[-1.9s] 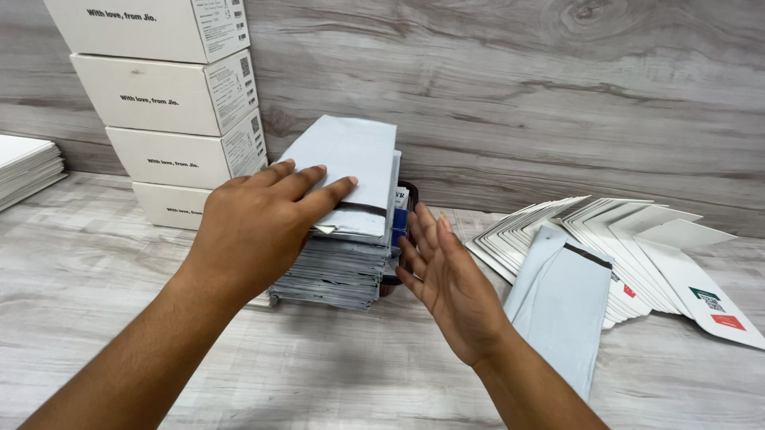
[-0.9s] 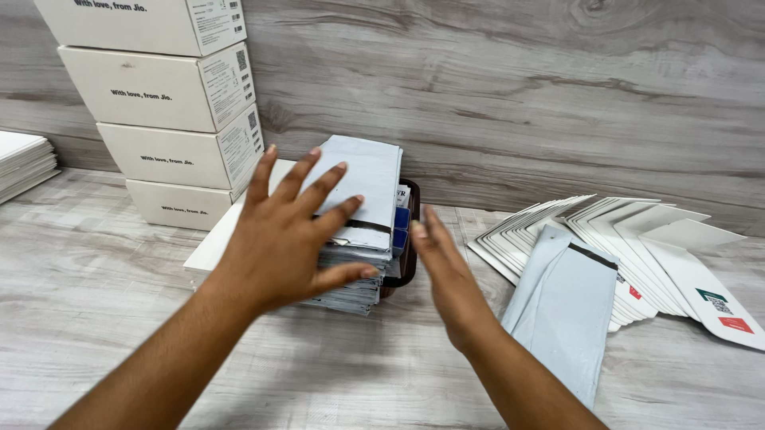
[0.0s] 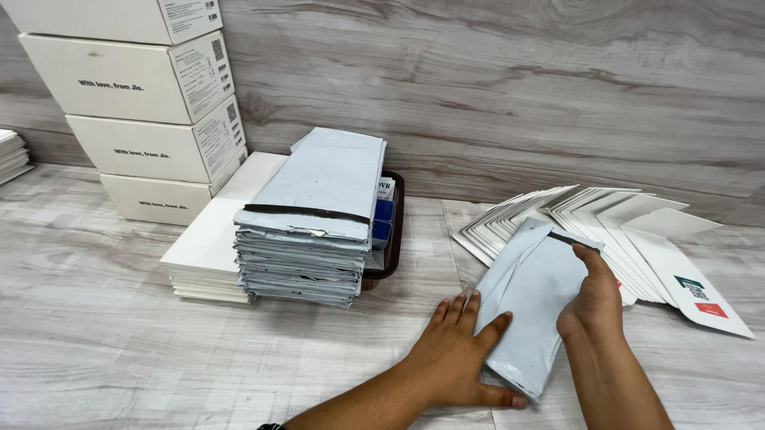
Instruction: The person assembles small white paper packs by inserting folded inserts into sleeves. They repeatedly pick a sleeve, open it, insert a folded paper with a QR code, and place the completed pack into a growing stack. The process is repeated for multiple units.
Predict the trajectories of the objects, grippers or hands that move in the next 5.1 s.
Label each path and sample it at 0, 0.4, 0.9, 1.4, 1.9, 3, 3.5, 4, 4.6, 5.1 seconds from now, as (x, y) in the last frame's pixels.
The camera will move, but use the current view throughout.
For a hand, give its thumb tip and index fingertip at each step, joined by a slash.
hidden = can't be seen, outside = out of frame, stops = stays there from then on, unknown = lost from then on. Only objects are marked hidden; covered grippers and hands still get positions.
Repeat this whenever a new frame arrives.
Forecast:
pale blue plastic mailer bundle: (530, 301) (519, 280) (472, 227) (397, 190) (312, 183) (322, 184) stops
white folded QR code card: hidden hidden hidden hidden hidden hidden hidden hidden (505, 306) (481, 307)
left hand: (515, 403)/(503, 311) (460, 328)/(486, 286) (463, 285)/(441, 241) (365, 227)/(377, 216) (274, 210)/(299, 197) (350, 259)/(338, 234) (451, 379)/(454, 364) (474, 329)/(459, 321) (455, 259)/(425, 235) (438, 265)/(403, 234)
right hand: (579, 246)/(573, 245) (584, 245)/(580, 244) (520, 238)/(502, 231) (462, 169)/(427, 174) (373, 212)/(360, 203) (384, 247)/(386, 203) (481, 232)/(484, 220) (542, 236)/(544, 232) (476, 231)/(483, 225) (504, 219)/(513, 209)

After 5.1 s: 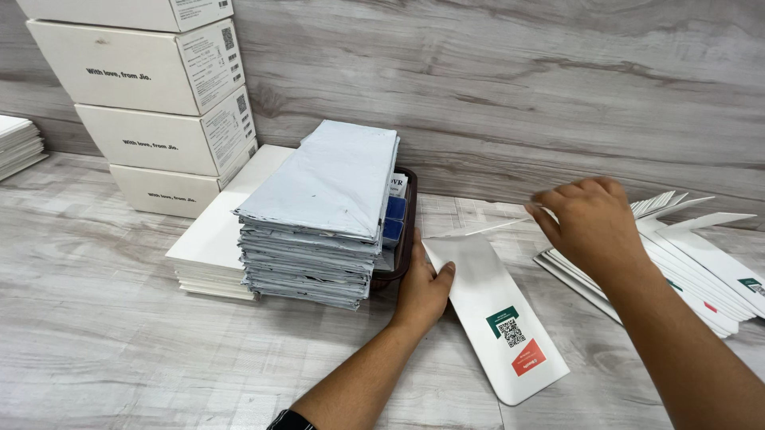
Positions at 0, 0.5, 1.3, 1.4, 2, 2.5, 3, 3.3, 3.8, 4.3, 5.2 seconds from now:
white folded QR code card: (496, 313) (499, 318) (492, 321) (486, 321) (466, 333) (444, 318) hidden hidden hidden hidden hidden
white folded QR code card: hidden hidden (543, 308) (529, 315) (520, 326) (493, 306) (500, 291) (475, 273) (455, 244) (455, 231) (442, 215)
left hand: (451, 267)/(414, 232) (454, 267)/(415, 232) (461, 259)/(419, 231) (467, 262)/(416, 231) (480, 290)/(423, 236) (454, 264)/(412, 228) (507, 332)/(471, 258) (496, 373)/(500, 311) (477, 314)/(477, 293) (474, 291)/(474, 275) (481, 274)/(468, 247)
right hand: (524, 219)/(535, 209) (565, 244)/(569, 242) (516, 227)/(532, 221) (498, 232)/(517, 226) (503, 242)/(531, 228) (514, 272)/(510, 261) (502, 271)/(498, 257) (488, 259)/(483, 256) (484, 262)/(487, 268) (506, 268)/(512, 254) (550, 209)/(555, 201)

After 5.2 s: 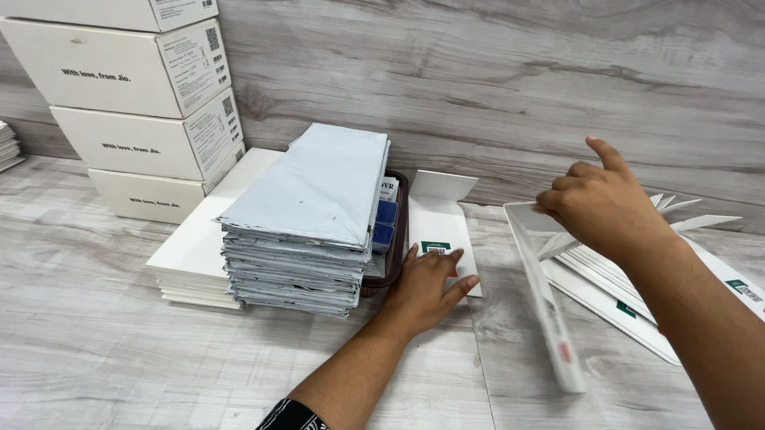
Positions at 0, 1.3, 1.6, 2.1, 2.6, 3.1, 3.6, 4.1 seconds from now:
white folded QR code card: (545, 293) (481, 286) (483, 280) (468, 322) (454, 323) (433, 318) hidden hidden
white folded QR code card: hidden hidden (601, 304) (503, 305) (489, 283) (481, 266) (471, 269) (463, 281)
white folded QR code card: hidden hidden (587, 317) (610, 338) stops
left hand: (474, 281)/(461, 254) (457, 275)/(431, 226) (461, 266)/(466, 244) (481, 267)/(477, 271) (458, 247)/(462, 248) (435, 223)/(432, 213) (460, 247)/(423, 211) (458, 401)/(469, 289)
right hand: (543, 215)/(548, 207) (562, 255)/(568, 249) (566, 230)/(565, 223) (490, 218)/(500, 214) (504, 255)/(546, 214) (514, 254)/(526, 229) (483, 266)/(484, 246) (477, 283)/(475, 265)

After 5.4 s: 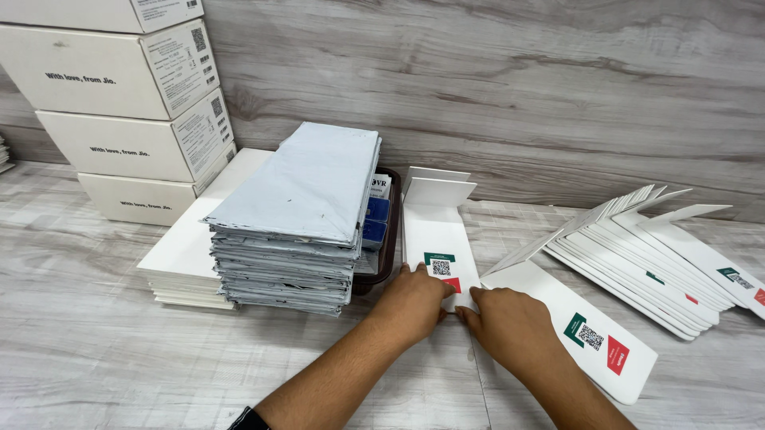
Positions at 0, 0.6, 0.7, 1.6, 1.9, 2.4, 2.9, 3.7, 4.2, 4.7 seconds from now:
white folded QR code card: (438, 245) (435, 233) (434, 232) (433, 228) (433, 228) (433, 228) (433, 228) (433, 228) hidden hidden
white folded QR code card: (571, 321) (571, 321) (571, 321) (547, 303) (544, 312) (517, 305) (446, 261) (429, 246) (429, 233) (430, 231)
left hand: (442, 314)/(448, 297) (424, 295)/(432, 278) (425, 291)/(432, 273) (453, 299)/(442, 262) (509, 316)/(509, 269) (520, 368)/(554, 359) (443, 300)/(469, 278) (455, 322)/(456, 292) (442, 298)/(435, 258) (442, 296)/(431, 269)
right hand: (461, 313)/(477, 304) (448, 317)/(462, 288) (447, 314)/(460, 285) (546, 251)/(533, 255) (542, 241)/(529, 236) (525, 230)/(515, 211) (475, 273)/(494, 257) (467, 278)/(478, 270) (455, 281)/(466, 254) (448, 284)/(460, 246)

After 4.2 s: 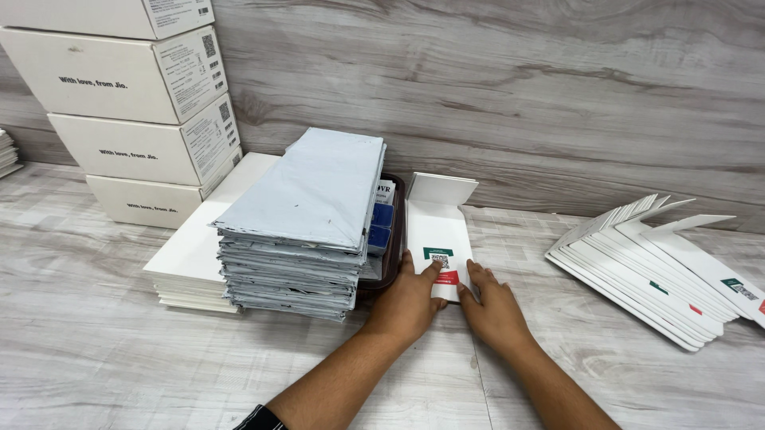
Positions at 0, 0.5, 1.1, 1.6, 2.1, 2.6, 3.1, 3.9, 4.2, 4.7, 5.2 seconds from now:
white folded QR code card: hidden hidden hidden (638, 285) (610, 291) (587, 273) (561, 317) (475, 292) (474, 291) (488, 291) (470, 265)
white folded QR code card: hidden hidden hidden hidden hidden hidden (588, 285) (588, 285) (585, 278) (591, 291) (554, 296)
left hand: (446, 304)/(439, 263) (446, 301)/(434, 274) (446, 298)/(432, 267) (445, 298)/(434, 268) (446, 300)/(435, 270) (446, 299)/(435, 269) (481, 300)/(454, 264) (468, 291)/(438, 239) (468, 291)/(435, 241) (477, 284)/(449, 241) (456, 261)/(431, 222)
right hand: (458, 287)/(469, 259) (451, 289)/(464, 251) (562, 271)/(590, 257) (527, 277)/(560, 297) (528, 246)/(538, 237) (594, 235)/(583, 226) (581, 225)/(570, 222) (581, 241)/(585, 196) (598, 239)/(586, 210) (596, 240)/(586, 236) (583, 209)/(581, 204)

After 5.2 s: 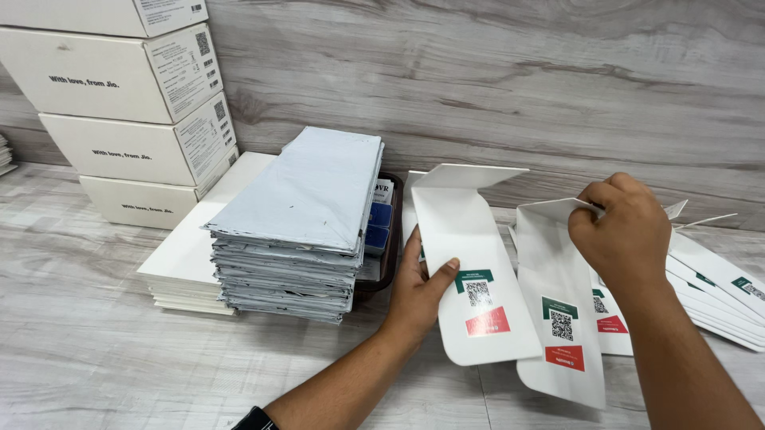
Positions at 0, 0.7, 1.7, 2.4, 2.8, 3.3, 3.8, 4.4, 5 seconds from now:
white folded QR code card: (472, 266) (495, 309) (476, 281) (475, 283) (481, 283) (453, 277) (442, 259) (439, 246) (435, 236)
white folded QR code card: (558, 300) (536, 341) (530, 289) hidden hidden hidden hidden hidden hidden
left hand: (458, 262)/(432, 222) (475, 294)/(470, 240) (455, 269)/(424, 226) (452, 270)/(424, 233) (487, 303)/(448, 233) (465, 376)/(471, 296) (454, 346)/(447, 288) (450, 319)/(449, 284) (447, 302)/(444, 274)
right hand: (588, 209)/(586, 204) (572, 227)/(575, 214) (522, 253)/(526, 233) (509, 250)/(510, 231) (504, 254)/(504, 233) (475, 261)/(474, 251) (479, 261)/(481, 244) (480, 263)/(492, 240) (448, 265)/(472, 235)

